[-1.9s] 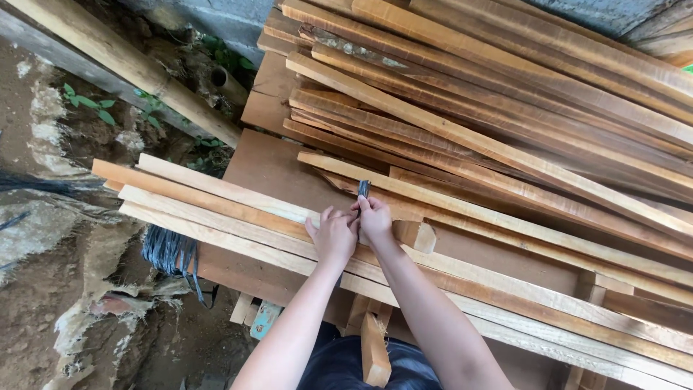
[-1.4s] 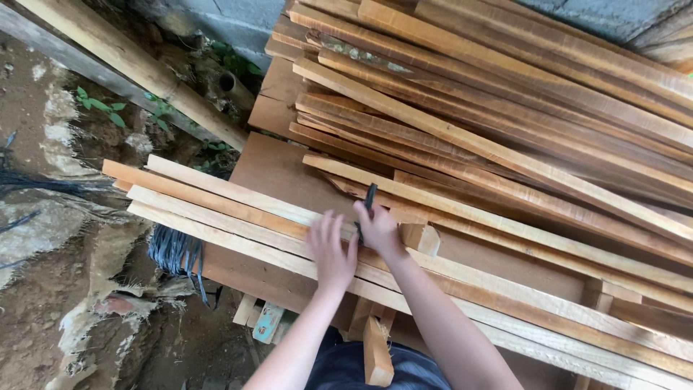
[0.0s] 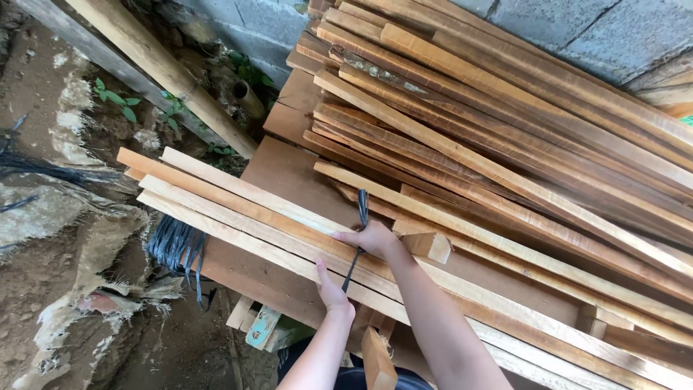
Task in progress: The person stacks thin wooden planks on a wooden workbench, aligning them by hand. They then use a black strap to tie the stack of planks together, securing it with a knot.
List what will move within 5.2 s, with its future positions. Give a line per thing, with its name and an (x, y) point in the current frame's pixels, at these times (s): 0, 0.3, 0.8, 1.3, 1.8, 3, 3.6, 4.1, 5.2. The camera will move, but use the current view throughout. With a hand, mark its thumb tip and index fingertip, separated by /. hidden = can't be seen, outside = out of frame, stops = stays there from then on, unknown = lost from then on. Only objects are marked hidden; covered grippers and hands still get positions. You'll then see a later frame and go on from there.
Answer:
black plastic strap: hidden hidden hidden (213, 258) (249, 242) (435, 275) (443, 281) (446, 281) (616, 359)
left hand: (318, 260)/(325, 262) (308, 258)/(314, 256) (232, 283)/(232, 279) (195, 255)/(197, 247) (200, 260)/(201, 254) (383, 298)/(368, 243) (388, 299)/(371, 240) (388, 298)/(371, 238) (507, 360)/(531, 302)
right hand: (336, 238)/(358, 236) (336, 232)/(366, 191) (235, 285)/(244, 267) (220, 238)/(231, 240) (248, 243)/(252, 238) (431, 310)/(457, 296) (428, 321)/(459, 305) (433, 321)/(461, 308) (589, 374)/(582, 367)

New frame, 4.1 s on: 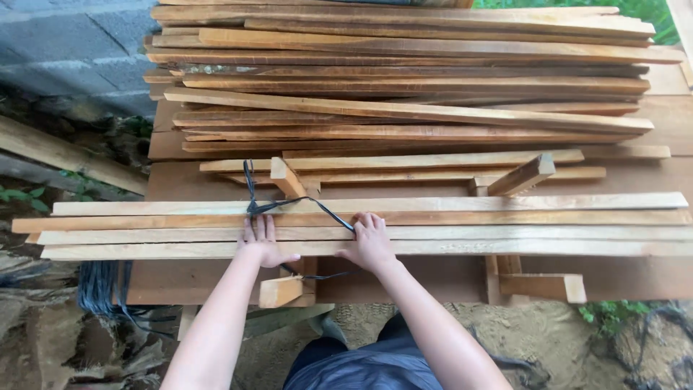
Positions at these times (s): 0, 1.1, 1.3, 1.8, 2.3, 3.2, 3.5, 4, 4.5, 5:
black plastic strap: (338, 219) (497, 218) (497, 226) (484, 243) (486, 250) (507, 253) (543, 259) (549, 254) (511, 240) (506, 228)
left hand: (299, 257)/(268, 214) (421, 262)/(417, 205) (440, 240)/(420, 197) (463, 218)/(435, 220) (463, 225)/(436, 228) (466, 270)/(456, 203) (450, 269)/(459, 212) (451, 265)/(459, 207) (449, 267)/(457, 210) (447, 270)/(458, 211)
right hand: (340, 257)/(360, 235) (481, 240)/(476, 238) (470, 250)/(461, 259) (468, 243)/(453, 252) (471, 248)/(456, 253) (463, 251)/(453, 251) (471, 249)/(457, 246) (474, 240)/(458, 241) (492, 257)/(491, 251) (509, 224)/(496, 226)

